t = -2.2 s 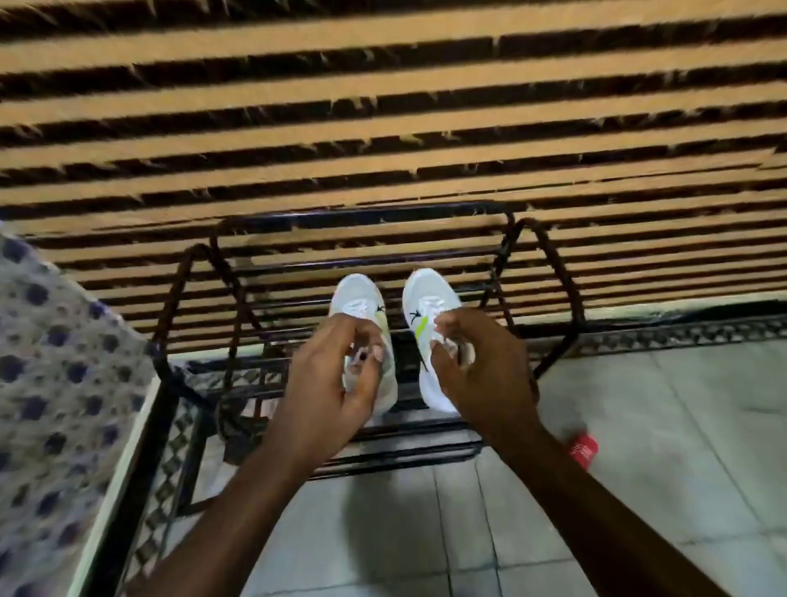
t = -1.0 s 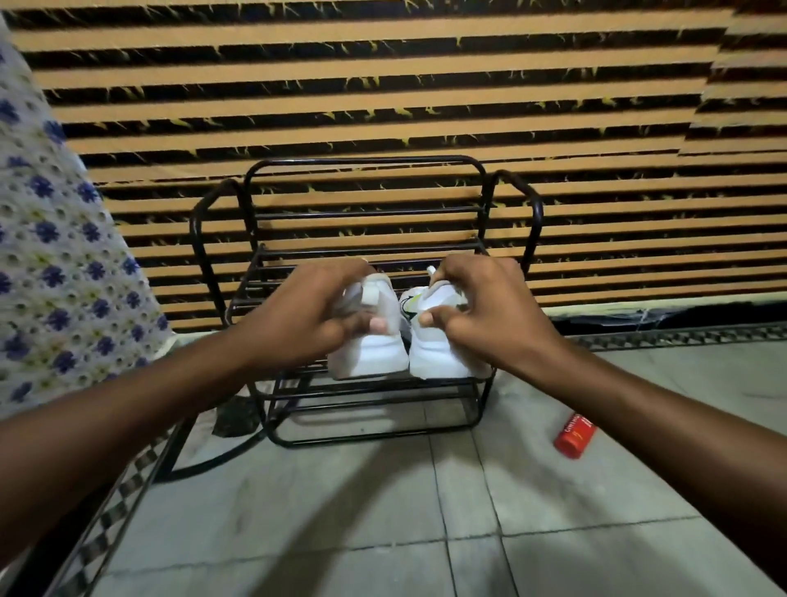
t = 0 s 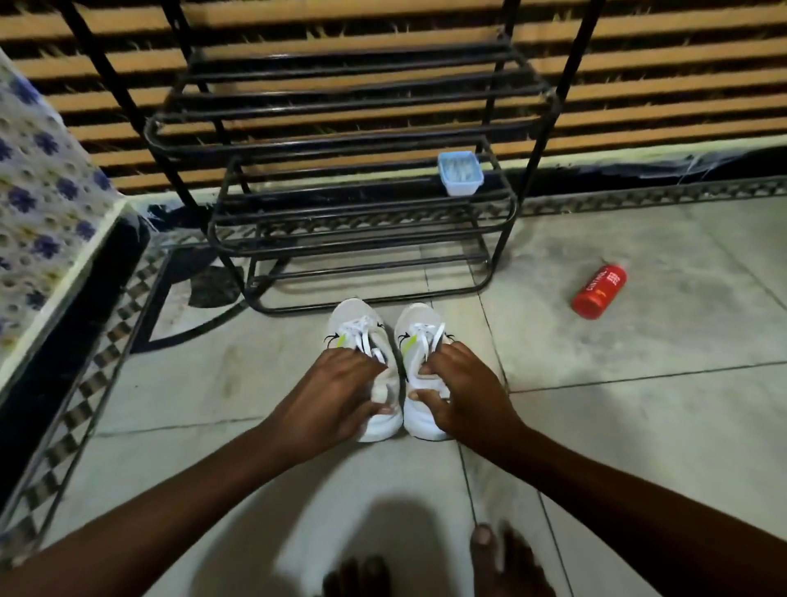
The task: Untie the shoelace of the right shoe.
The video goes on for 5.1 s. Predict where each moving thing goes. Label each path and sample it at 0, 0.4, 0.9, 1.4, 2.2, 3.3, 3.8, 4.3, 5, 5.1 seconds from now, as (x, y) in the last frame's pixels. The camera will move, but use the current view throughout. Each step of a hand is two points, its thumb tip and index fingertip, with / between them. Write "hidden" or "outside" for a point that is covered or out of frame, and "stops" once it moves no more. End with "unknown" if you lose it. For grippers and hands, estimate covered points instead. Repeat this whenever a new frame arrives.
white sneaker with lime stripes: (425, 368) (436, 363) stops
left hand: (382, 401)/(379, 373) (383, 422)/(375, 412) (411, 357)/(426, 347) (443, 356)/(437, 347) (443, 347)/(445, 350) (423, 336)/(425, 334) (444, 336)/(440, 337) (446, 339)/(442, 341) (434, 341)/(433, 343) (418, 322)/(424, 323)
right hand: (416, 391)/(429, 376) (425, 416)/(440, 404) (459, 374)/(462, 358) (461, 367)/(462, 364) (462, 355)/(466, 367) (460, 359)/(459, 364) (458, 359)/(460, 366) stops

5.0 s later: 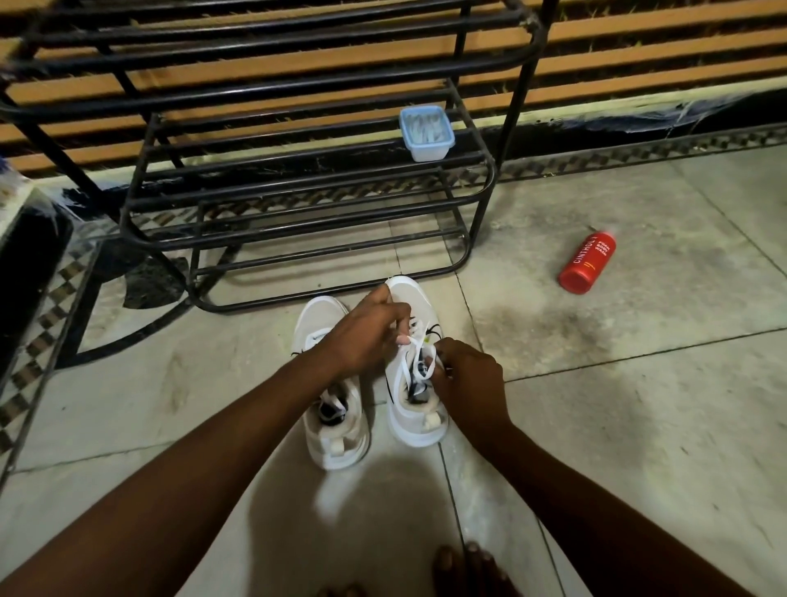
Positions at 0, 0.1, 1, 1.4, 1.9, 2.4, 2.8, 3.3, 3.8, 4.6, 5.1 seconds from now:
left hand: (406, 336)/(405, 339) (387, 315)/(393, 317) (369, 304)/(378, 306) (406, 334)/(403, 336) (377, 334)/(384, 337) (386, 367)/(382, 345) (412, 399)/(395, 352) (415, 397)/(390, 357) (416, 399)/(390, 357) (415, 398)/(393, 348) (417, 399)/(391, 349)
right hand: (429, 358)/(435, 365) (431, 360)/(435, 365) (427, 358)/(436, 361) (430, 361)/(438, 362) (428, 360)/(434, 364) (424, 363)/(418, 335) (415, 347)/(410, 338) (429, 335)/(417, 328) (410, 350)/(415, 350) (435, 294)/(444, 308) (428, 310)/(437, 318)

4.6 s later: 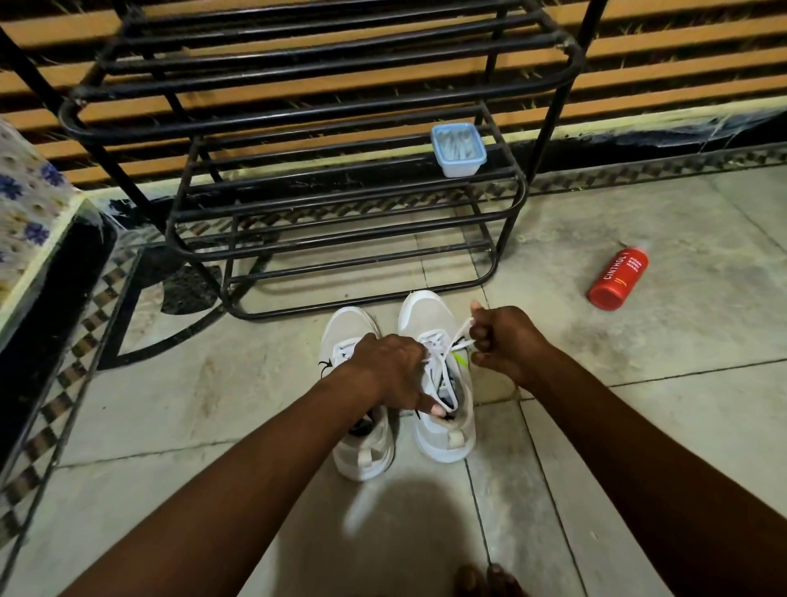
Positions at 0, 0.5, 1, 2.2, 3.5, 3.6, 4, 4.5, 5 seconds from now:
left hand: (443, 412)/(420, 360) (445, 413)/(418, 361) (445, 411)/(418, 366) (445, 412)/(414, 366) (442, 365)/(416, 362) (441, 366)/(417, 364) (438, 365)/(416, 367) (437, 373)/(428, 366) (426, 371)/(428, 375)
right hand: (463, 308)/(473, 322) (456, 324)/(466, 332) (455, 344)/(454, 344) (445, 346)/(448, 343) (452, 350)/(457, 353) (450, 347)/(458, 352) (453, 359)/(456, 366) (452, 357)/(454, 366) (458, 365)/(455, 366)

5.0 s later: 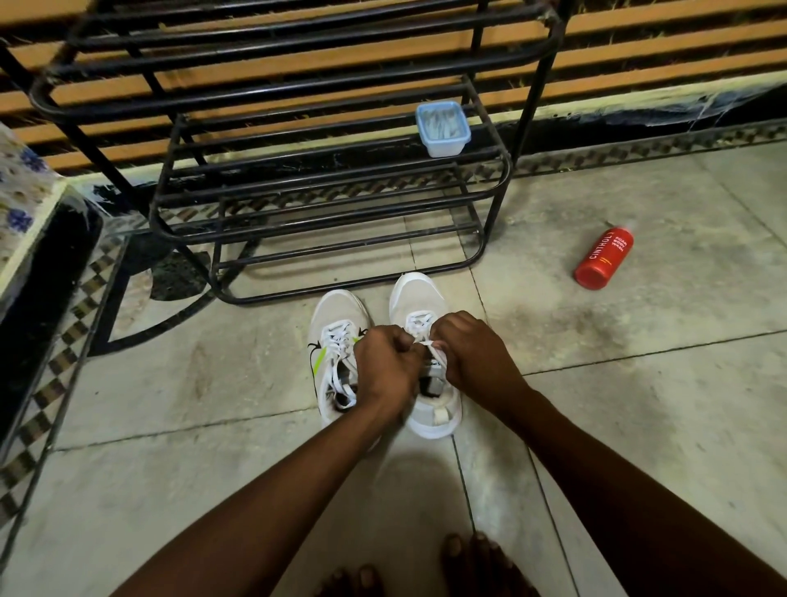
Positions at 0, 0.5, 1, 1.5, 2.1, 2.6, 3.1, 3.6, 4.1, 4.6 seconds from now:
left hand: (413, 350)/(414, 354) (413, 346)/(411, 351) (418, 345)/(415, 349) (409, 351)/(414, 356) (403, 330)/(415, 330) (411, 336)/(422, 333) (418, 329)/(412, 325) (415, 333)/(422, 333) (428, 323)/(421, 323) (422, 309)/(409, 311)
right hand: (444, 344)/(441, 345) (438, 335)/(440, 335) (441, 341)/(434, 339) (438, 344)/(437, 351) (449, 357)/(462, 333) (445, 358)/(441, 347) (449, 351)/(446, 342) (448, 354)/(441, 336) stops

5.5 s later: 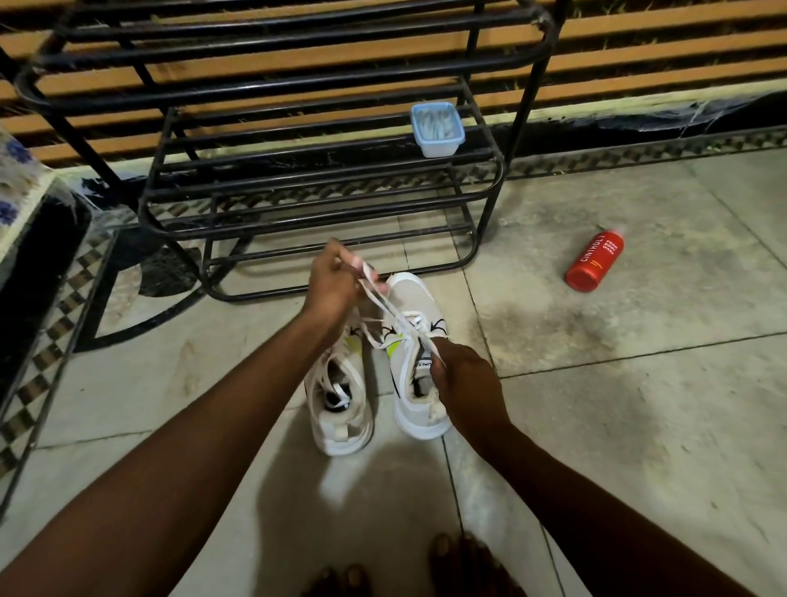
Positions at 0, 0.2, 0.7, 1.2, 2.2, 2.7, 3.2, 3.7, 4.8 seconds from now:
left hand: (357, 265)/(357, 268) (394, 311)/(400, 307) (347, 314)/(354, 316) (418, 387)/(404, 331) (417, 385)/(403, 323) (419, 384)/(403, 324) (421, 384)/(403, 322) (420, 386)/(405, 324) (420, 386)/(403, 329)
right hand: (439, 357)/(430, 342) (437, 359)/(427, 338) (436, 358)/(428, 338) (410, 335)/(415, 327) (430, 331)/(437, 334) (470, 292)/(472, 298) (437, 328)/(434, 313) (485, 271)/(486, 272) (471, 297)/(486, 295)

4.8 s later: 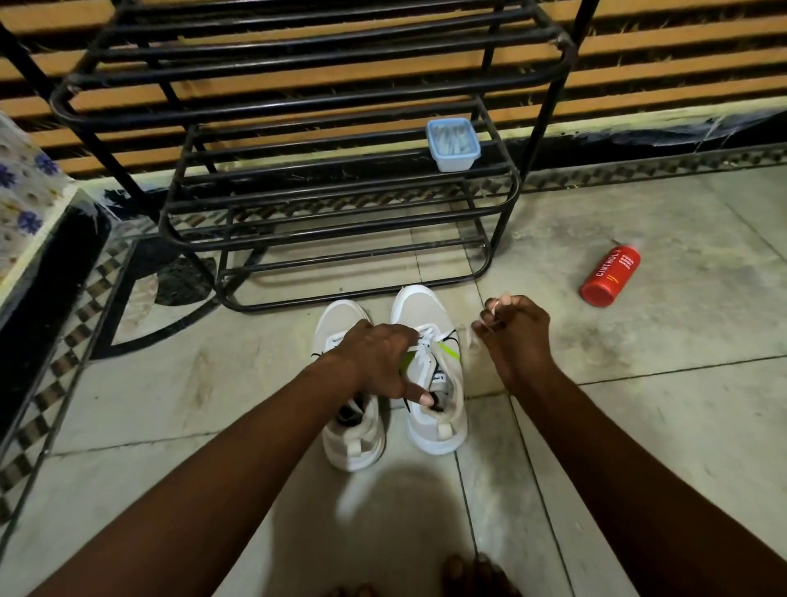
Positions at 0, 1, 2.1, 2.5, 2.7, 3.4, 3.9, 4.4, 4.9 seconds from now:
left hand: (433, 400)/(415, 342) (427, 340)/(425, 330) (431, 337)/(421, 338) (393, 299)/(392, 301) (418, 342)/(413, 338) (416, 345)/(415, 337) (374, 311)/(373, 311) (411, 316)/(405, 316) (423, 378)/(409, 328)
right hand: (486, 311)/(502, 310) (444, 378)/(446, 352) (453, 375)/(446, 354) (452, 374)/(445, 354) (450, 382)/(447, 356) (449, 381)/(446, 357) (449, 378)/(447, 351) (447, 378)/(446, 352) (441, 371)/(438, 339)

